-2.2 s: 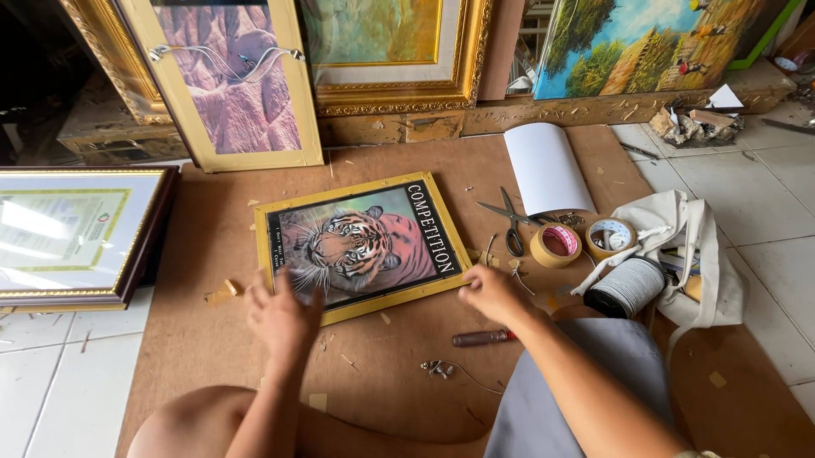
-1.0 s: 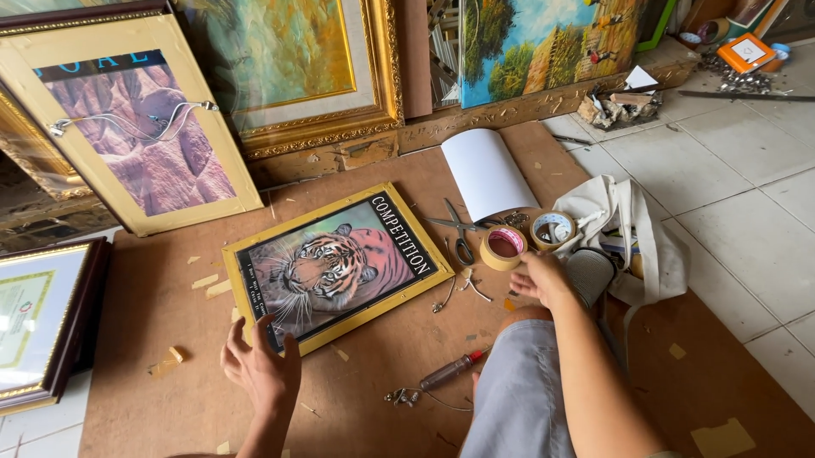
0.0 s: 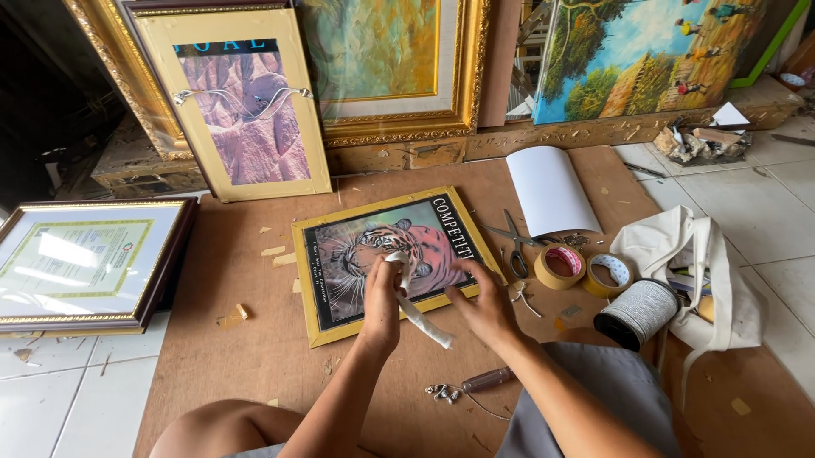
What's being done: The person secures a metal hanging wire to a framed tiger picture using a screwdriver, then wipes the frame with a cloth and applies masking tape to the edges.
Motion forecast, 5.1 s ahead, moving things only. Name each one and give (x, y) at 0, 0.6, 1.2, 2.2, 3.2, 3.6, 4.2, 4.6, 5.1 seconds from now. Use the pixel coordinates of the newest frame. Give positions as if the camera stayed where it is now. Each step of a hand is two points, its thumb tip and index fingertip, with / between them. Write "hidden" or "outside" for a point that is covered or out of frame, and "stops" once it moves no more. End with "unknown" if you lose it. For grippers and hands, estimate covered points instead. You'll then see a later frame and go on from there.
white cloth: (407, 290) (398, 311) (391, 328) (385, 316) (402, 327) (375, 327) (377, 303) (383, 318) (395, 317)
left hand: (399, 265)/(399, 274) (381, 297)/(391, 306) (372, 316)/(370, 310) (388, 314)/(385, 309) (387, 308)/(394, 324) (353, 303)/(367, 322) (376, 305)/(365, 307) (376, 301)/(384, 320) (414, 319)/(405, 319)
right hand: (445, 292)/(449, 270) (401, 302)/(404, 306) (403, 308)/(401, 308) (379, 329)/(385, 303) (399, 299)/(392, 298) (419, 289)/(406, 284) (395, 318)/(391, 317) (372, 319)/(377, 321) (403, 305)/(399, 291)

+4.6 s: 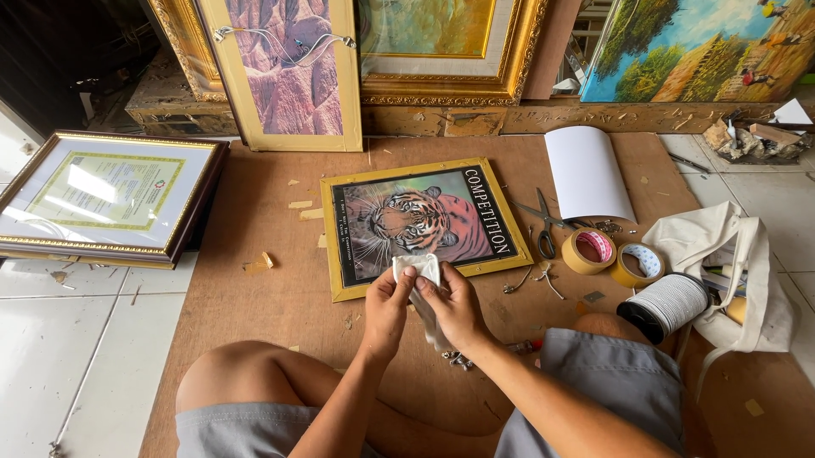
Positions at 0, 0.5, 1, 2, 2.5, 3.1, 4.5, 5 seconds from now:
white cloth: (419, 280) (429, 281) (435, 275) (471, 290) (494, 232) (498, 181) (422, 362) (422, 362)
left hand: (413, 263)/(419, 282) (449, 285)/(437, 284) (429, 279)/(438, 281) (355, 279)/(334, 273) (286, 206)/(278, 204) (329, 201)/(318, 205) (368, 249)/(370, 240) (367, 344)/(347, 291)
right hand: (409, 279)/(413, 282) (438, 269)/(433, 255) (423, 267)/(439, 243) (463, 269)/(463, 263) (455, 244)/(473, 235) (455, 179)/(476, 175) (435, 310)/(445, 314) (501, 343)/(497, 302)

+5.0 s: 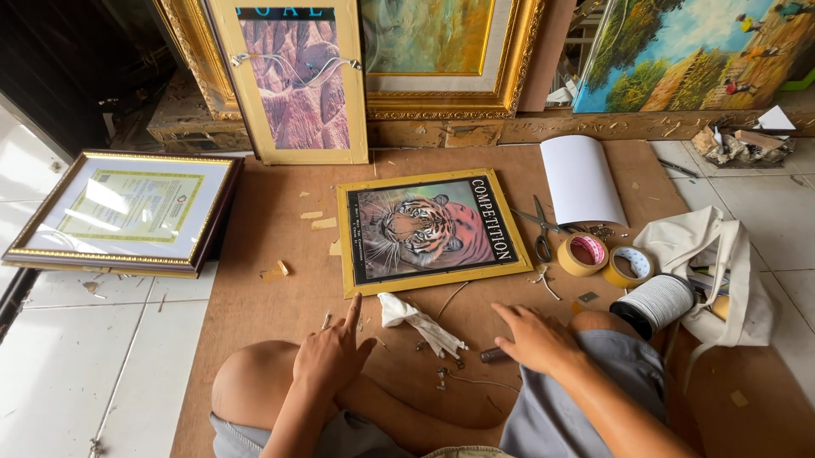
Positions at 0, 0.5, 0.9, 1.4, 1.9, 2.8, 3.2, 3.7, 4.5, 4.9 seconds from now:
masking tape roll with pink core: (582, 254) (582, 254) (581, 253) (447, 245) (409, 264) (432, 280) (418, 276) stops
left hand: (374, 341)/(356, 293) (388, 332)/(383, 290) (426, 320)/(421, 320) (406, 258)/(411, 259) (422, 293)/(413, 291) (434, 297)/(418, 278) (432, 303)/(412, 295) (431, 303)/(416, 295) (424, 301)/(418, 293) (423, 301)/(417, 294)
right hand: (497, 340)/(493, 302) (507, 315)/(502, 293) (556, 277)/(559, 275) (444, 287)/(434, 271) (461, 269)/(465, 260) (446, 297)/(438, 263) (431, 296)/(441, 259) (431, 301)/(438, 262) stops

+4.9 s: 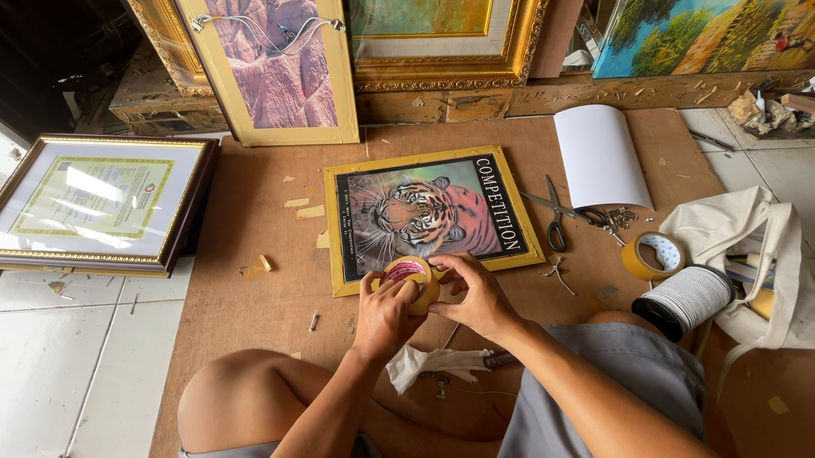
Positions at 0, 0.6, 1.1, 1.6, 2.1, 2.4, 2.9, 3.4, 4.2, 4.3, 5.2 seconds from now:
masking tape roll with pink core: (411, 284) (410, 284) (410, 284) (384, 269) (280, 294) (293, 291) (277, 279) stops
left hand: (421, 307)/(414, 300) (421, 306)/(414, 300) (419, 307)/(415, 300) (385, 296)/(392, 267) (325, 298)/(302, 275) (331, 276)/(303, 276) (326, 278)/(309, 275) stops
right hand: (427, 311)/(431, 261) (427, 310)/(430, 258) (437, 292)/(442, 253) (462, 266)/(463, 244) (549, 246)/(554, 228) (545, 248)/(547, 233) (535, 253)/(540, 238) (538, 252)/(542, 236) (539, 253)/(543, 238) stops

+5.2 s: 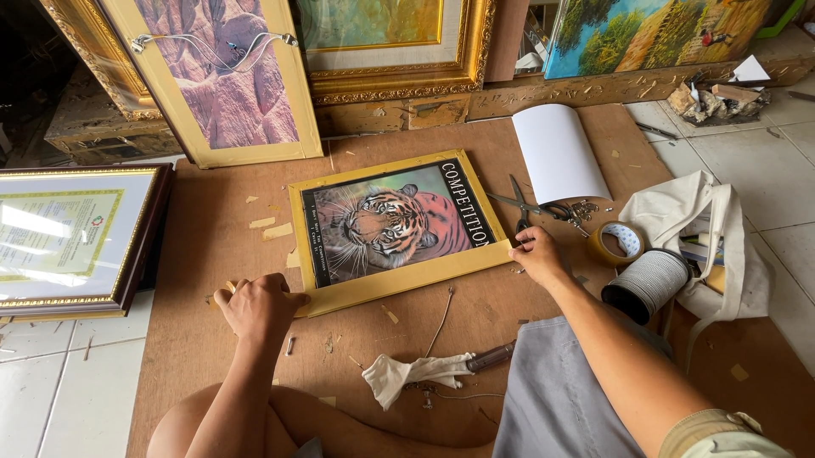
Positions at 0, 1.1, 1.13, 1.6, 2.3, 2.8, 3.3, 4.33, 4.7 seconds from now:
white cloth: (407, 374) (407, 374) (407, 374) (407, 374) (407, 374) (407, 374) (407, 374) (403, 360) (426, 271)
masking tape roll with pink core: (248, 305) (248, 304) (248, 304) (248, 304) (264, 316) (263, 337) (265, 335) (263, 327) (266, 325)
left hand: (306, 298)/(287, 299) (305, 298)/(286, 301) (305, 298)/(286, 301) (306, 298)/(285, 301) (311, 304)/(291, 295) (309, 326)/(293, 314) (303, 329)/(301, 311) (311, 319)/(307, 304) (314, 315)/(309, 302)
right hand: (513, 255)/(519, 238) (503, 254)/(526, 239) (503, 254)/(526, 240) (505, 240)/(525, 247) (501, 246)/(515, 257) (501, 246)/(515, 254) (500, 242)/(511, 247) (391, 354)/(376, 350) (417, 288)/(415, 270)

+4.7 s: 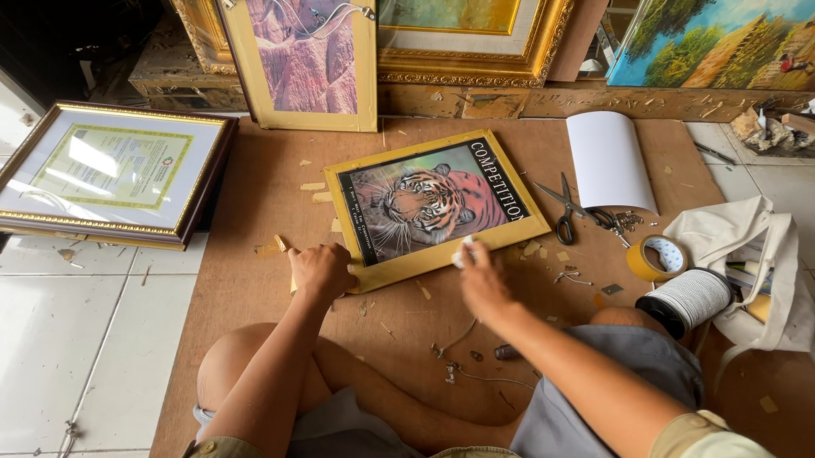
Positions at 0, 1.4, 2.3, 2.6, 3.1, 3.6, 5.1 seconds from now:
white cloth: (462, 254) (522, 221) (394, 277) (392, 278) (495, 243) (540, 237) (537, 303)
left hand: (350, 279)/(347, 266) (356, 280)/(351, 263) (342, 277)/(347, 270) (344, 277)/(347, 270) (343, 277)/(352, 267) (345, 275)/(354, 264) (382, 279)/(382, 264)
right hand: (454, 268)/(454, 251) (531, 247)/(520, 219) (389, 300)/(356, 276) (381, 300)/(349, 277) (515, 266)/(492, 239) (549, 256)/(538, 232) (624, 290)/(623, 285)

